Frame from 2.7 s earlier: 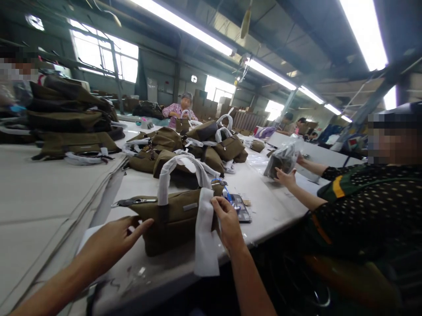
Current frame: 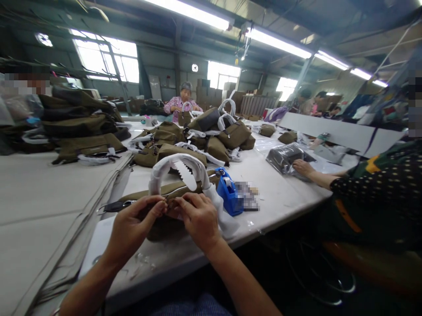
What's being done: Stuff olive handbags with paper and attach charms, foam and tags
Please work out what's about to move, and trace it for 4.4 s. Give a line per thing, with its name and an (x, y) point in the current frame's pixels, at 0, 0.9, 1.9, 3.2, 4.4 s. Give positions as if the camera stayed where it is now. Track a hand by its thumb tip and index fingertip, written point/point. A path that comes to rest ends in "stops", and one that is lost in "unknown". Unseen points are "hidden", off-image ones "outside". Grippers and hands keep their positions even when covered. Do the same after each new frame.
olive handbag with wrapped handles: (168, 213) (172, 211) (179, 208) (182, 205) (180, 223)
brown paper hang tag: (173, 212) (158, 225) (163, 224) (158, 229) hidden
right hand: (178, 207)/(175, 198) (178, 198)/(175, 202) (174, 204)/(174, 196) (206, 189)/(215, 175) (170, 195)/(171, 185)

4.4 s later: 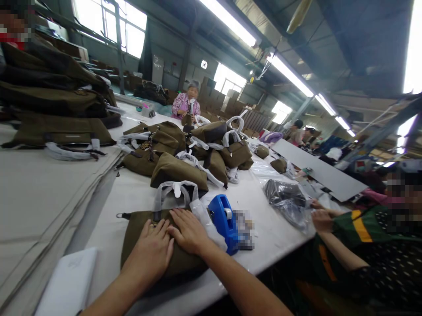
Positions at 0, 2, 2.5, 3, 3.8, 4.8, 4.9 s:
olive handbag with wrapped handles: (164, 244) (255, 191) stops
olive handbag with wrapped handles: (178, 174) (178, 174) (180, 178) (167, 213) (165, 232) stops
left hand: (171, 240)/(174, 229) (217, 194)/(207, 182) (180, 165)/(165, 160) (139, 211)/(131, 192) (152, 230)/(153, 212) unknown
right hand: (169, 229)/(170, 212) (261, 234)/(257, 221) (208, 184)/(210, 181) (206, 226)/(211, 208) (157, 221)/(165, 202) (202, 213)/(207, 202) (202, 219)/(205, 208)

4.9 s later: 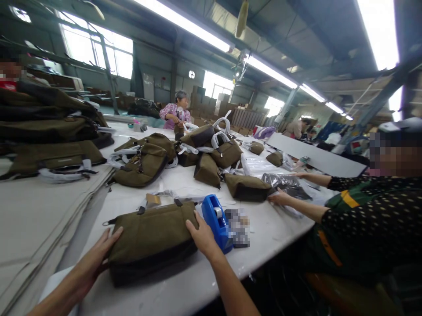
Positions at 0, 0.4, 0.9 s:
olive handbag with wrapped handles: (154, 241) (150, 224) (166, 250)
left hand: (122, 226)/(114, 224) (122, 234)/(89, 210) (159, 284)/(163, 254)
right hand: (188, 221)/(193, 210) (190, 217)/(199, 198) (192, 238)/(187, 218)

